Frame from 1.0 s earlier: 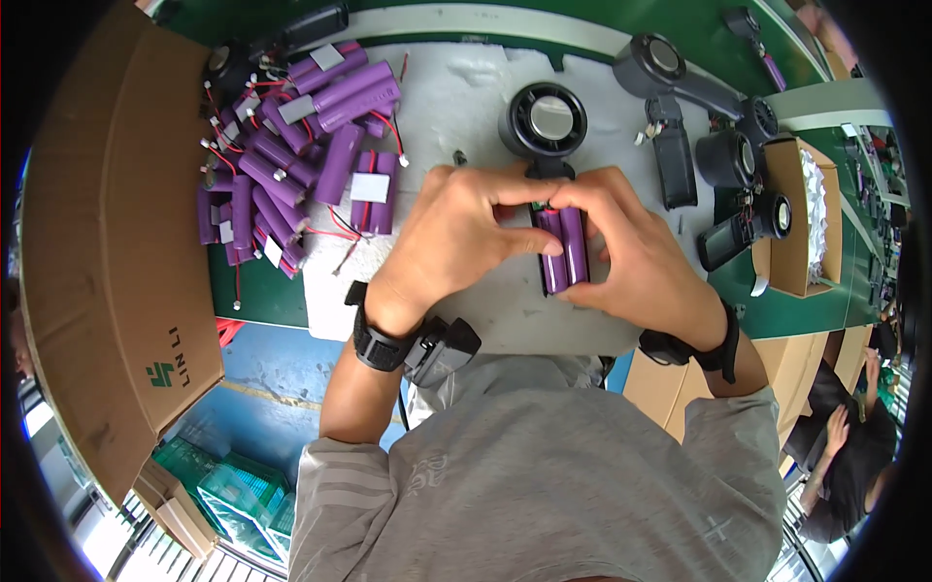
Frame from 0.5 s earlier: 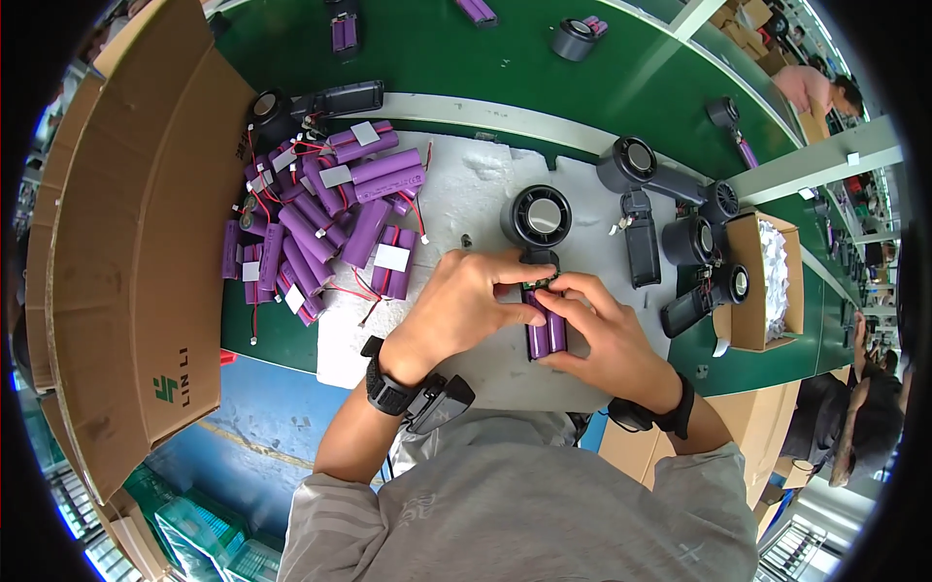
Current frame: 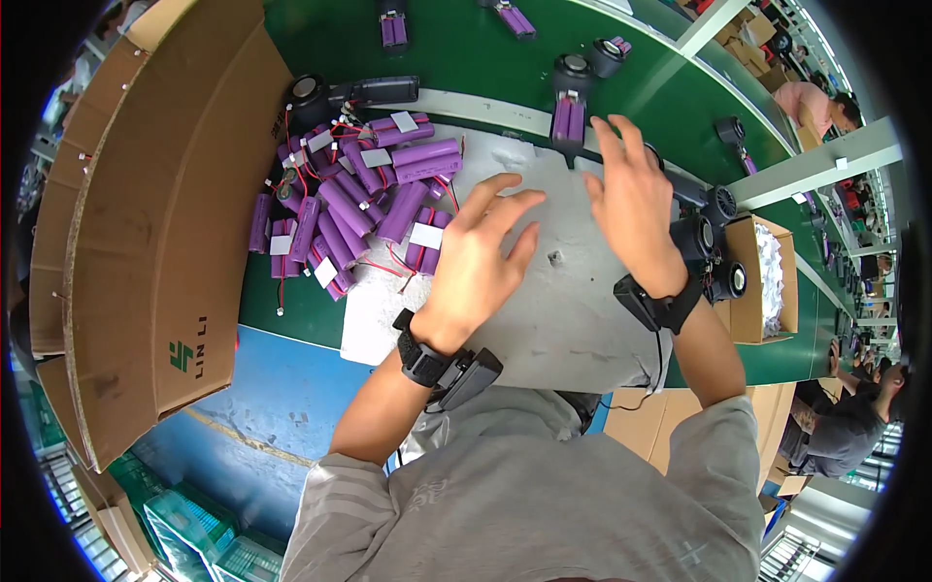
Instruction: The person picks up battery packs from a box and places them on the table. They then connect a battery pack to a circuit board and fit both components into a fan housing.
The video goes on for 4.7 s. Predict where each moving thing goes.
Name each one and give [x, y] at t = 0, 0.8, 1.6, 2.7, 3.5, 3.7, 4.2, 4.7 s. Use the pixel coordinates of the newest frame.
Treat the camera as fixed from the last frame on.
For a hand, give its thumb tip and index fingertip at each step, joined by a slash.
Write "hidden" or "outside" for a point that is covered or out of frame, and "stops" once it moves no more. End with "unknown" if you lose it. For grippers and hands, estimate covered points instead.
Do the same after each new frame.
black handheld fan housing: [634, 216] [613, 232] [606, 241] [595, 259] [589, 259] [587, 260] [583, 260] [590, 265]
purple battery pack with red lead: hidden hidden [574, 265] [605, 284] [598, 282] [594, 284] [589, 290] [622, 276]
small green circuit board: [619, 233] [594, 253] hidden [570, 272] [564, 271] [559, 279] [563, 281] [559, 271]
left hand: [539, 246]/[541, 208] [461, 204]/[481, 182] [538, 267]/[541, 262] [551, 284]/[560, 262] [540, 287]/[561, 260] [534, 282]/[564, 271] [545, 292]/[571, 287] [546, 286]/[557, 271]
right hand: [585, 191]/[598, 141] [600, 259]/[628, 190] [568, 283]/[596, 222] [577, 273]/[589, 261] [570, 279]/[582, 256] [570, 283]/[578, 259] [569, 288]/[571, 265] [587, 266]/[598, 250]

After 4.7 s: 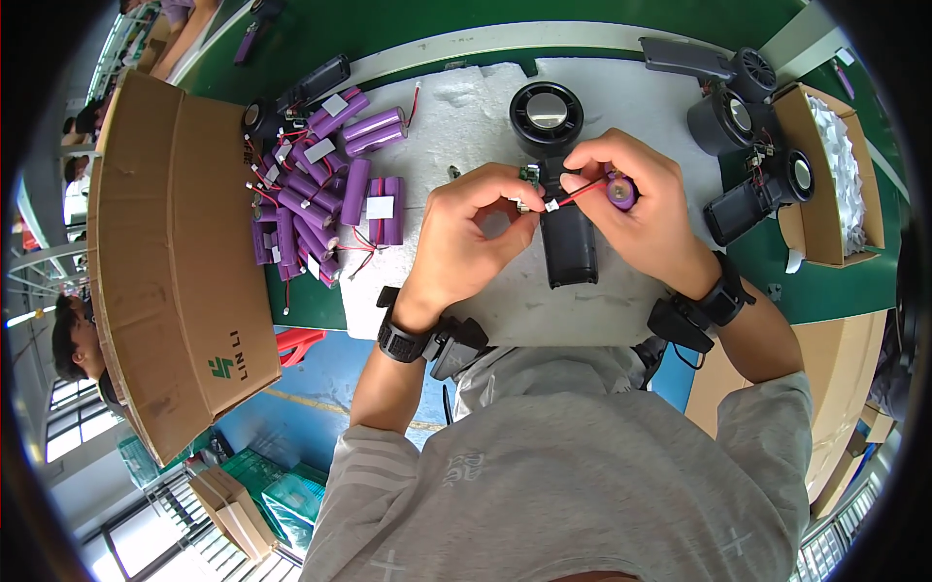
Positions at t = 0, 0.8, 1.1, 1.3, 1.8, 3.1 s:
purple battery pack with red lead: [620, 189] [604, 197] [606, 208] [609, 206] hidden [602, 214]
small green circuit board: [523, 205] [518, 201] [529, 212] [537, 219] hidden [533, 190]
left hand: [533, 221]/[536, 201] [544, 219]/[539, 192] [543, 208]/[544, 201] [540, 201]/[543, 208] [545, 207]/[543, 212] [530, 224]/[532, 184]
right hand: [571, 187]/[573, 164] [559, 192]/[561, 182] [558, 207]/[556, 198] [560, 200]/[563, 187] [558, 213]/[560, 203] [562, 213]/[565, 207]

